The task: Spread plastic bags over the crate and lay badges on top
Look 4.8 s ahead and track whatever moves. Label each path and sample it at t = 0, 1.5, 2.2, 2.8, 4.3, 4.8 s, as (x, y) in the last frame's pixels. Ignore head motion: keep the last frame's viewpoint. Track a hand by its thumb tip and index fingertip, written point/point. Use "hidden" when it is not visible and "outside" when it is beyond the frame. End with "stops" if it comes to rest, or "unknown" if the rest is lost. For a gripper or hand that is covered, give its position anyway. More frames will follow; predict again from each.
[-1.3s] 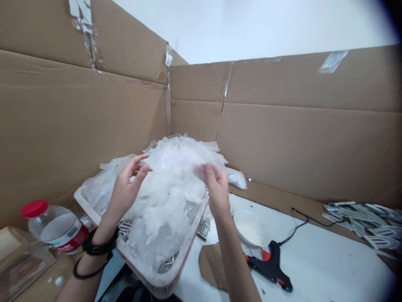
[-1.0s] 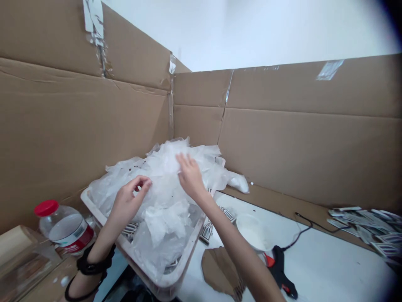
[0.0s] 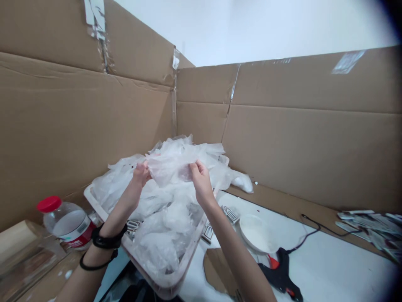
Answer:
translucent plastic bag: (170, 169) (132, 190) hidden hidden hidden hidden
translucent plastic bag: hidden (164, 223) (157, 193) (137, 186) hidden hidden
translucent plastic bag: hidden hidden hidden (175, 223) (164, 205) (177, 211)
left hand: (145, 162)/(161, 158) (152, 227)/(154, 220) (135, 177)/(137, 170) (174, 233)/(169, 216) (131, 186)/(135, 192) (151, 193)/(153, 212)
right hand: (190, 161)/(189, 168) (143, 191)/(141, 178) (176, 181)/(176, 171) (145, 179)/(145, 176) (199, 181)/(203, 197) (200, 184)/(196, 193)

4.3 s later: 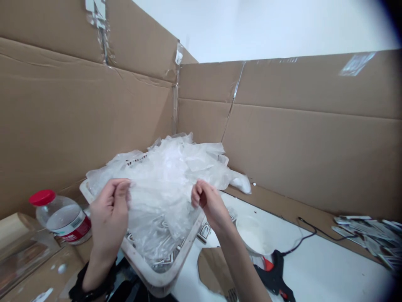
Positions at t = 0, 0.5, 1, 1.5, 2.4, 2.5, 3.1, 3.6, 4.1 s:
translucent plastic bag: (160, 204) (173, 210) (164, 224) (168, 208) (137, 191) (133, 189) hidden hidden hidden
translucent plastic bag: hidden hidden hidden hidden (179, 207) (184, 194) (176, 186) (177, 183) (190, 207)
left hand: (127, 182)/(131, 189) (147, 191)/(149, 210) (159, 185)/(159, 195) (146, 179)/(138, 188) (150, 185)/(151, 176) (153, 180)/(155, 169) (164, 176)/(159, 189) (172, 178)/(167, 173) (185, 198)/(180, 200)
right hand: (197, 180)/(201, 197) (198, 183)/(194, 193) (182, 201)/(186, 213) (206, 178)/(201, 194) (188, 194)/(190, 200) (194, 183)/(197, 193) (186, 191)/(190, 191) (191, 192)/(186, 200) (204, 182)/(204, 192)

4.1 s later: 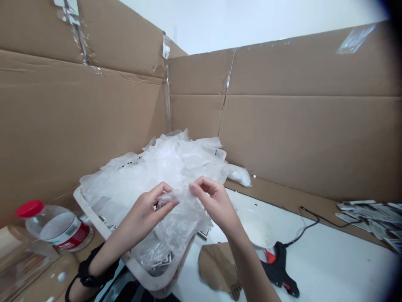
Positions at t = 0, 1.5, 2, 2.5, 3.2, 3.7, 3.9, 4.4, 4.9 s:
translucent plastic bag: hidden (165, 228) (155, 218) (165, 214) (172, 203) (149, 183) (132, 176) (114, 165) (114, 165)
left hand: (176, 199)/(171, 201) (165, 217)/(161, 215) (152, 195)/(147, 195) (160, 199)/(167, 204) (161, 202)/(160, 208) (134, 181)/(135, 161) (121, 155)/(123, 149) (161, 180)/(159, 186) (145, 173)/(146, 178)

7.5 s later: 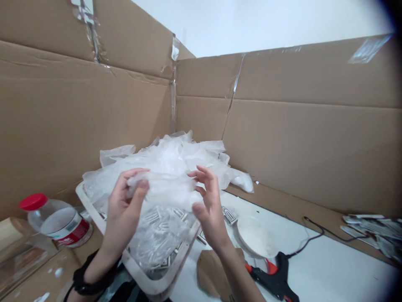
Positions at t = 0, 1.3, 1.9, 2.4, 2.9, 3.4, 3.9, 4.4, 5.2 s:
translucent plastic bag: (166, 190) (165, 212) (155, 179) hidden hidden hidden hidden hidden hidden
translucent plastic bag: hidden hidden hidden (185, 189) (175, 202) (174, 204) (177, 186) (163, 165) hidden
translucent plastic bag: hidden hidden hidden hidden hidden hidden hidden (210, 186) (185, 180)
left hand: (147, 180)/(146, 176) (134, 184)/(130, 203) (159, 157)/(150, 143) (171, 173)/(166, 186) (172, 175)/(167, 181) (168, 174)/(163, 179) (163, 169)/(158, 170) (150, 150)/(146, 145) (179, 165)/(173, 168)
right hand: (191, 192)/(196, 174) (199, 200)/(197, 208) (193, 191)/(191, 189) (201, 175)/(197, 181) (180, 190)/(183, 193) (180, 191)/(179, 185) (187, 193)/(188, 190) (216, 172)/(209, 171) (196, 178)/(193, 180)

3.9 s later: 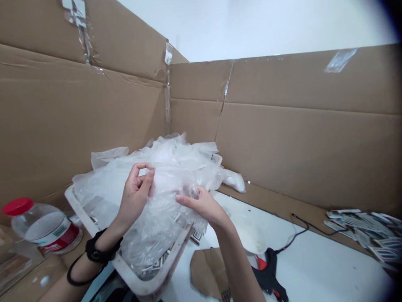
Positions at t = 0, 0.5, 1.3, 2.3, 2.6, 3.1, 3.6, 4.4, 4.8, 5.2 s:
stuffed white plastic bag bundle: (233, 180) (233, 180) (233, 180) (229, 175) (230, 175) (228, 172) (204, 165) (170, 191) (171, 194) (170, 197)
translucent plastic bag: (168, 186) (156, 166) hidden hidden hidden hidden hidden hidden hidden hidden
translucent plastic bag: hidden (201, 186) (177, 181) (144, 146) hidden hidden hidden hidden hidden hidden
left hand: (154, 170)/(150, 171) (143, 152)/(139, 147) (171, 166)/(165, 169) (138, 132)/(126, 127) (130, 132)/(130, 130) (177, 218)/(189, 227) (182, 172)/(183, 152) (163, 147)/(159, 158) (156, 142)/(160, 152) (149, 139)/(153, 148)
right hand: (178, 193)/(179, 190) (206, 172)/(200, 172) (186, 178)/(184, 180) (228, 175)/(233, 171) (235, 169)/(237, 167) (229, 171)/(232, 169) (207, 178)/(214, 158) (172, 173)/(182, 159) (182, 180)/(176, 168) (172, 167)/(169, 163)

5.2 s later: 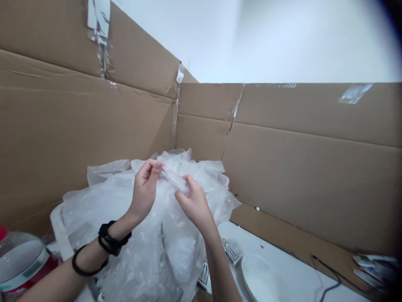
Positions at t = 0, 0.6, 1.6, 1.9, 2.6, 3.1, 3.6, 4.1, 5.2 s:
translucent plastic bag: (174, 180) (180, 176) (158, 162) hidden hidden hidden hidden hidden hidden
translucent plastic bag: hidden hidden hidden (184, 182) (172, 174) (170, 172) (174, 168) (175, 169) hidden
translucent plastic bag: hidden hidden hidden hidden hidden hidden (205, 196) (201, 179) (192, 175)
left hand: (159, 161)/(163, 170) (163, 160)/(155, 176) (145, 157)/(148, 166) (161, 163)/(150, 147) (164, 165)/(164, 175) (157, 159)/(159, 170) (156, 161)/(150, 158) (167, 165)/(155, 150) (175, 188)/(183, 192)
right hand: (180, 192)/(177, 187) (183, 182)/(194, 165) (173, 195)/(174, 183) (194, 174)/(196, 185) (183, 177)/(181, 179) (177, 184)/(177, 197) (196, 181)/(199, 191) (204, 175)/(206, 169) (207, 168)/(197, 168)

